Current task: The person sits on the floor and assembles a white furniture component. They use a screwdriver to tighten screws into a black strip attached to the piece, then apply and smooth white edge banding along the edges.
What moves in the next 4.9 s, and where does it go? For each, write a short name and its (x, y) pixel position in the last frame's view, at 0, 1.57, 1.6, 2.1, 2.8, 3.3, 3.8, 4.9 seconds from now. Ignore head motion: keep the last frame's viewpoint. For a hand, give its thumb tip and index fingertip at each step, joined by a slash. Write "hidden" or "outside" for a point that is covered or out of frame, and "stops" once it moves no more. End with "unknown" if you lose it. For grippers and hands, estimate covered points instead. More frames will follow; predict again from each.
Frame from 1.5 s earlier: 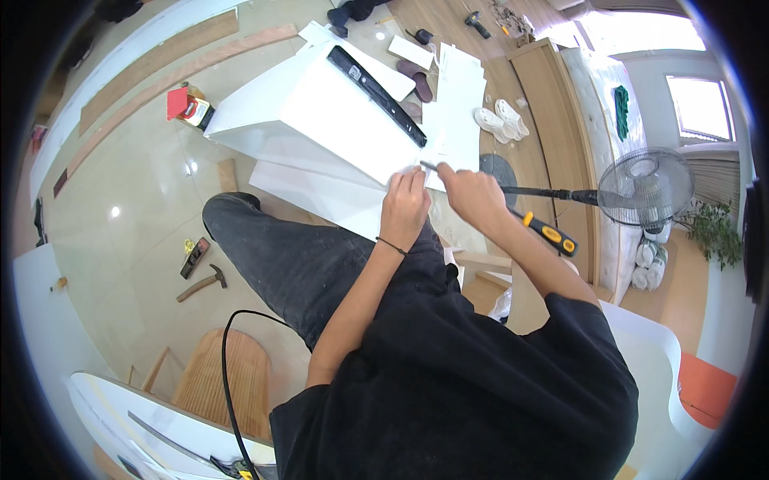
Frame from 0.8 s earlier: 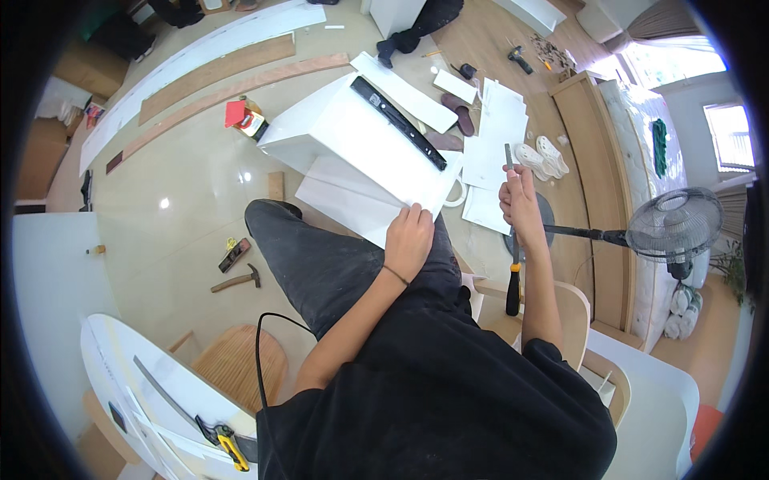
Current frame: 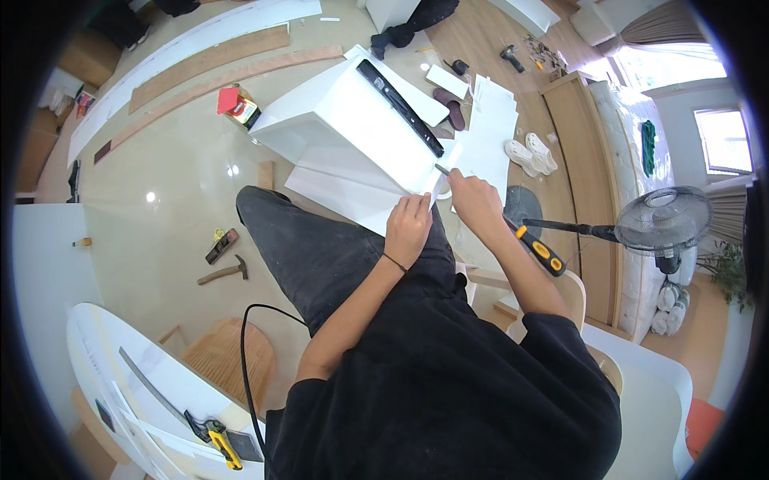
metal file with black and yellow handle: (503, 217) (498, 246) (498, 245) (497, 244) (499, 252) (497, 241) (503, 249) (477, 228)
right hand: (451, 184)/(459, 184) (443, 210)/(451, 209) (443, 209)/(452, 208) (444, 207)/(452, 206) (443, 213)/(450, 210) (440, 209)/(449, 208) (442, 210)/(452, 209) (458, 198)/(462, 199)

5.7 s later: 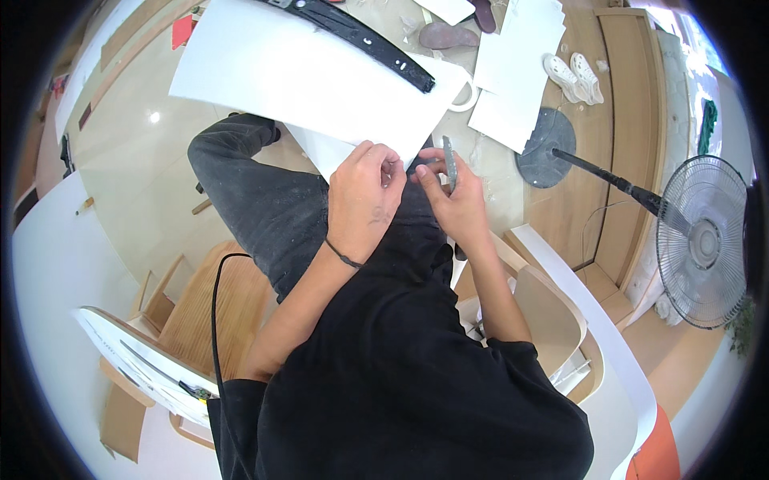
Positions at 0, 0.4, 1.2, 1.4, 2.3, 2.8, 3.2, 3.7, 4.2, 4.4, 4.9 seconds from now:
metal file with black and yellow handle: (453, 180) (441, 181) (438, 177) (439, 176) (447, 172) (451, 169) (450, 165) (450, 160) (447, 154) stops
left hand: (398, 165)/(392, 161) (406, 165)/(392, 164) (391, 161)/(389, 155) (387, 157)/(387, 153) (394, 153)/(391, 154) (382, 163)/(396, 151) (384, 163)/(393, 149) (387, 150)/(396, 143) stops
right hand: (419, 168)/(423, 156) (412, 167)/(417, 156) (411, 164)/(415, 155) (410, 165)/(416, 155) (413, 162)/(419, 154) (415, 159)/(422, 151) (416, 158)/(423, 151) (417, 154)/(424, 150) stops

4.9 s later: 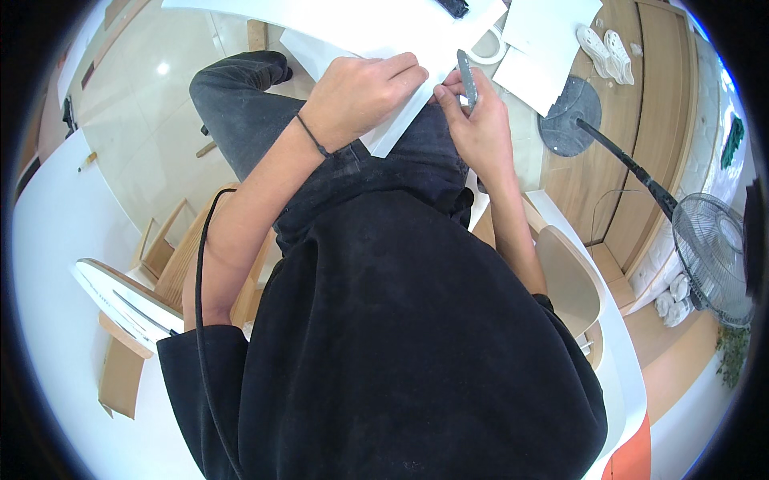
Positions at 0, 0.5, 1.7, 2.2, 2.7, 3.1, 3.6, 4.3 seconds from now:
metal file with black and yellow handle: (471, 95) (472, 93) (521, 126) (189, 329) (210, 320) (211, 314) stops
white drawer with black slide rail: (351, 19) (358, 20) (285, 25) (279, 32) (279, 32) (279, 32) (298, 19) (293, 31)
dark gray sanding block: hidden hidden (217, 352) (217, 352) (217, 352) (217, 352) (215, 351) (201, 393)
left hand: (404, 85)/(417, 73) (407, 79)/(419, 70) (369, 100)/(359, 99) (328, 97)/(322, 97) (319, 105)/(316, 105) (308, 124)/(311, 117) (391, 134)/(393, 106) (326, 131)/(304, 105)
right hand: (439, 87)/(447, 85) (440, 86)/(448, 84) (496, 69)/(501, 62) (231, 365)/(233, 369) (264, 353)/(261, 352) (242, 347)/(238, 341) (241, 357)/(237, 355) (207, 376)/(197, 368)

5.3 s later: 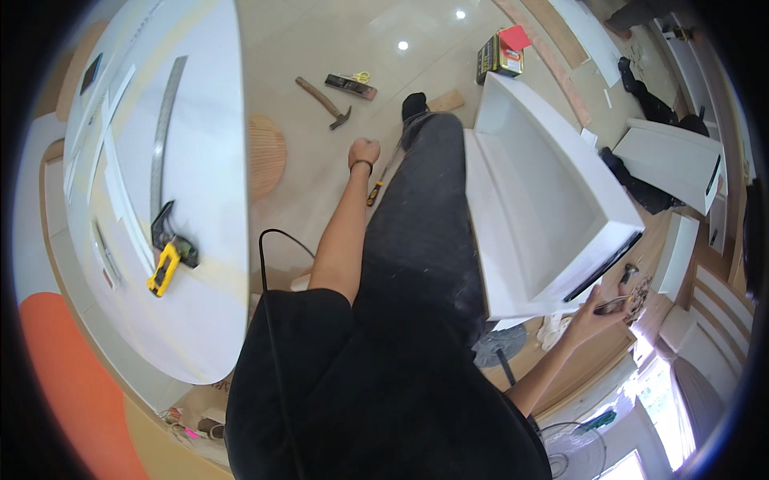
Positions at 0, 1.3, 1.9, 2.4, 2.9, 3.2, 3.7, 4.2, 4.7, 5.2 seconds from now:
metal file with black and yellow handle: (383, 175) (364, 167) hidden (204, 149) (185, 147) (217, 183) stops
white drawer with black slide rail: (541, 204) (525, 204) (537, 197) (524, 202) (534, 208) (530, 205) (539, 219) (539, 219) (537, 215) (539, 209)
dark gray sanding block: (610, 306) hidden (604, 260) (572, 302) (551, 317) (551, 307) (551, 302) (504, 314) (527, 307) (547, 304)
left hand: (374, 141)/(369, 143) (367, 155)/(366, 152) unknown
right hand: (604, 286)/(627, 293) (577, 304)/(590, 307) (594, 257)/(616, 262) (569, 304)/(584, 298) (539, 315)/(560, 306) (537, 315)/(559, 297) (529, 313)/(550, 293) (502, 317)/(516, 293) (497, 318)/(514, 294) (523, 314)/(546, 294)

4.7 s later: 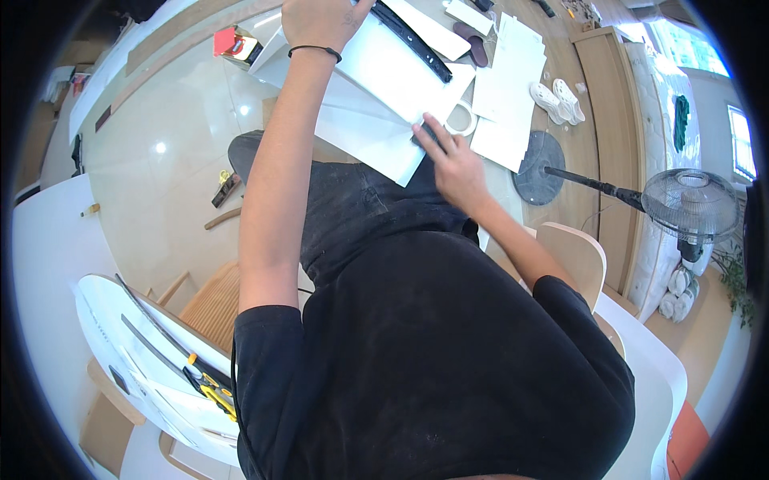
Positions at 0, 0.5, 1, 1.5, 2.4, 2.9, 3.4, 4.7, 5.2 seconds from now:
white drawer with black slide rail: (361, 82) (363, 75) (372, 77) (358, 74) (361, 80) (367, 79) (366, 82) (369, 58) (375, 72)
dark gray sanding block: (428, 136) (441, 110) (442, 99) (450, 95) (463, 81) (456, 88) (459, 88) (480, 77) (488, 89)
right hand: (440, 171)/(411, 143) (455, 139)/(433, 106) (455, 122)/(432, 93) (460, 108)/(440, 82) (469, 109)/(453, 75) (470, 109)/(448, 78) (474, 101)/(458, 75) (466, 72)/(489, 84) (476, 97)/(487, 67)

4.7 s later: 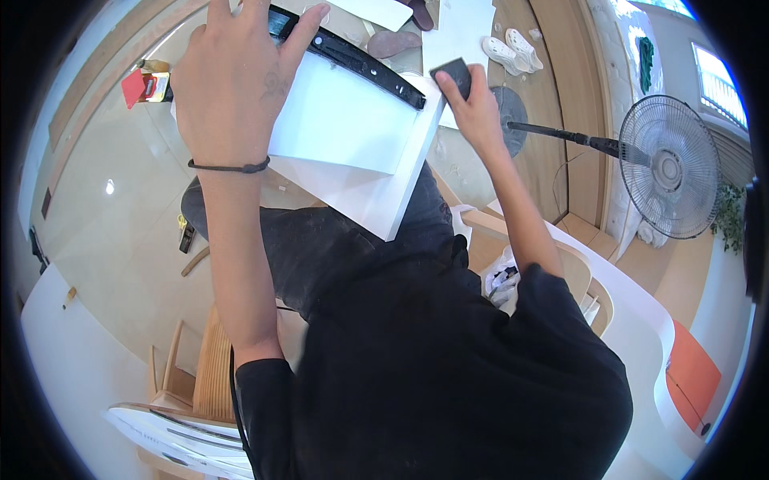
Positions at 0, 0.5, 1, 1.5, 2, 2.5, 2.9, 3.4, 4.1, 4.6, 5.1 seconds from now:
white drawer with black slide rail: (324, 120) (334, 130) (330, 135) (325, 129) (338, 122) (327, 120) (330, 116) (324, 112) (326, 127) (316, 112) (307, 114)
dark gray sanding block: (452, 79) (464, 95) (429, 119) (414, 149) (424, 94) (427, 75) (418, 122) (391, 200) (459, 138) (461, 103) (456, 96)
left hand: (316, 15)/(256, 14) (309, 14)/outside (299, 9)/(246, 3) (297, 9)/(247, 6) (303, 6)/outside (300, 5)/outside (297, 2)/outside outside (370, 120)/(369, 106) (428, 123)/(424, 88) (420, 158)/(420, 119)
right hand: (436, 79)/(460, 83) (450, 108)/(459, 67) (447, 122)/(430, 83) (434, 136)/(413, 98) (433, 124)/(420, 85) (433, 103)/(426, 65) (426, 150)/(411, 116) (412, 179)/(386, 150) (438, 145)/(461, 111) (457, 114)/(458, 81) (461, 120)/(444, 83)

